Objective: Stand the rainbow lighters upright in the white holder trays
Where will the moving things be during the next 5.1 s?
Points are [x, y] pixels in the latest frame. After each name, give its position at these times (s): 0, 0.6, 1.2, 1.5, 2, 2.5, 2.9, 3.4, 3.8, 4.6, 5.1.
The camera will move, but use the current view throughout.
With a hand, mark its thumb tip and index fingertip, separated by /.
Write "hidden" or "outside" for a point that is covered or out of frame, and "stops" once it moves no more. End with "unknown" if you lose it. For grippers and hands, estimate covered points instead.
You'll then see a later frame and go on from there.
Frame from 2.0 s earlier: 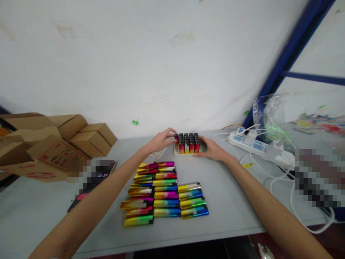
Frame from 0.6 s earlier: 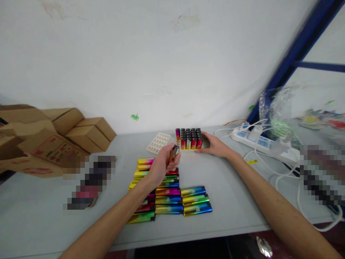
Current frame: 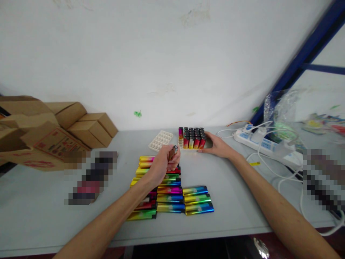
gold rainbow lighter: [173, 153] [172, 153] [170, 138] [178, 134] [180, 137] stops
blue and gold rainbow lighter: [195, 191] [195, 191] [195, 191] [195, 191] [195, 191] [195, 191] [195, 191] [196, 186] [198, 159] [172, 155] [173, 154]
left hand: [177, 146]/[172, 160] [177, 146]/[172, 160] [174, 132]/[177, 130] [181, 130]/[180, 129] [183, 135]/[181, 133] [184, 136]/[181, 130] [183, 141]/[180, 138] [202, 191]/[199, 186] [203, 161]/[202, 161] [176, 148]/[173, 161] [176, 146]/[173, 161]

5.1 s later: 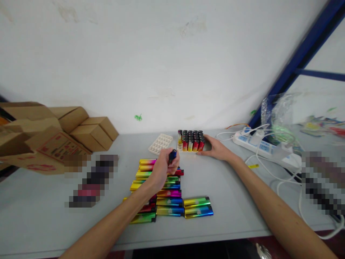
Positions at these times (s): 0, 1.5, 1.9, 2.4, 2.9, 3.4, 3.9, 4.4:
blue and gold rainbow lighter: [172, 157] [180, 140] stops
green and gold rainbow lighter: [197, 202] [197, 202] [197, 202] [197, 202] [197, 202] [199, 196] [189, 153] [180, 157]
red and gold rainbow lighter: [176, 173] [176, 173] [176, 173] [178, 172] [173, 169] [169, 172] stops
left hand: [175, 149]/[173, 164] [183, 139]/[179, 142] [183, 143]/[180, 140] [180, 173]/[182, 169] [179, 175]/[181, 171] [207, 202]/[204, 197] [195, 153]/[192, 149] [183, 146]/[181, 164]

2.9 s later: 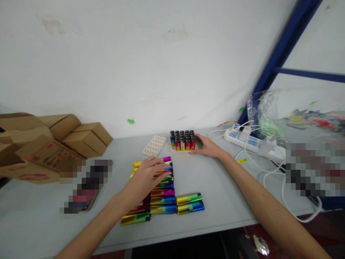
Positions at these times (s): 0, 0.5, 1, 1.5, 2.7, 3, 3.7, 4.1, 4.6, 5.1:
green and gold rainbow lighter: [189, 199] [192, 193] [179, 153] [170, 157] [166, 155] [165, 152] [168, 143] [172, 144] stops
left hand: [171, 174]/[173, 170] [199, 198]/[196, 194] [183, 152]/[181, 148] [172, 146]/[171, 164] [170, 148]/[167, 161] [166, 140]/[173, 152] [172, 140]/[169, 136] [173, 140]/[170, 139] [175, 143]/[172, 142] [197, 198]/[193, 189]

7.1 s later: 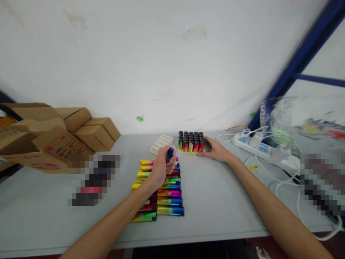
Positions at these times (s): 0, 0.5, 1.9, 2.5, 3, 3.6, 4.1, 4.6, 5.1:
white holder tray filled with lighters: [191, 152] [191, 152] [191, 152] [192, 151] [198, 149] stops
white holder tray, mostly empty: [162, 143] [162, 143] [162, 143] [162, 143] [162, 143] [162, 143] [162, 143] [167, 144] [173, 149]
blue and gold rainbow lighter: [169, 155] [171, 158] [182, 144] [187, 142] stops
left hand: [172, 145]/[170, 161] [173, 149]/[171, 163] [186, 143]/[177, 143] [179, 146]/[173, 142] [132, 165]/[133, 158] [121, 176]/[121, 163] [163, 150]/[161, 142] [171, 152]/[167, 139] [171, 155]/[177, 139]
right hand: [198, 154]/[198, 137] [198, 155]/[197, 138] [198, 154]/[197, 137] [200, 153]/[199, 133] [206, 151]/[207, 131] [191, 151]/[191, 136] [169, 161]/[165, 158] [194, 151]/[192, 152] [189, 157]/[186, 152]

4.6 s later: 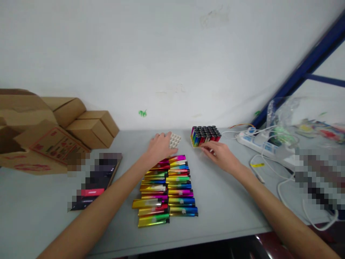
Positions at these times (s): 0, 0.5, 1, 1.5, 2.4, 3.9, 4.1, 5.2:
white holder tray, mostly empty: [172, 141] [180, 147] [184, 146] [213, 161] [201, 154] stops
magenta and gold rainbow lighter: [177, 158] [177, 158] [177, 158] [177, 158] [177, 158] [172, 155] [172, 156] [215, 145]
left hand: [176, 149]/[172, 136] [179, 153]/[184, 136] [183, 155]/[186, 138] [213, 171]/[209, 155] [182, 160]/[179, 154] [175, 148]/[172, 162] [177, 149]/[173, 163] [219, 143]/[213, 140]
right hand: [203, 149]/[200, 149] [197, 155]/[193, 150] [201, 162]/[199, 143] [220, 175]/[217, 148] [209, 163]/[207, 145] [212, 166]/[209, 147] [211, 166]/[209, 147] [213, 167]/[211, 142]

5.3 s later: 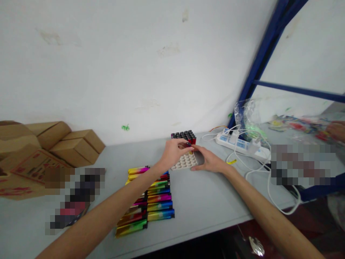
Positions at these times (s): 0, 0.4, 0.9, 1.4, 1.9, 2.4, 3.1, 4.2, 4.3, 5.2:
silver and gold rainbow lighter: hidden hidden hidden [159, 170] [151, 157] [147, 160] [147, 161] [192, 151] stops
left hand: [194, 148]/[191, 147] [196, 148]/[193, 149] [189, 150]/[187, 151] [163, 169]/[163, 170] [156, 158]/[155, 156] [153, 158]/[146, 171] [155, 158]/[149, 170] [194, 151]/[195, 148] [194, 152]/[195, 149] [181, 156]/[176, 157]

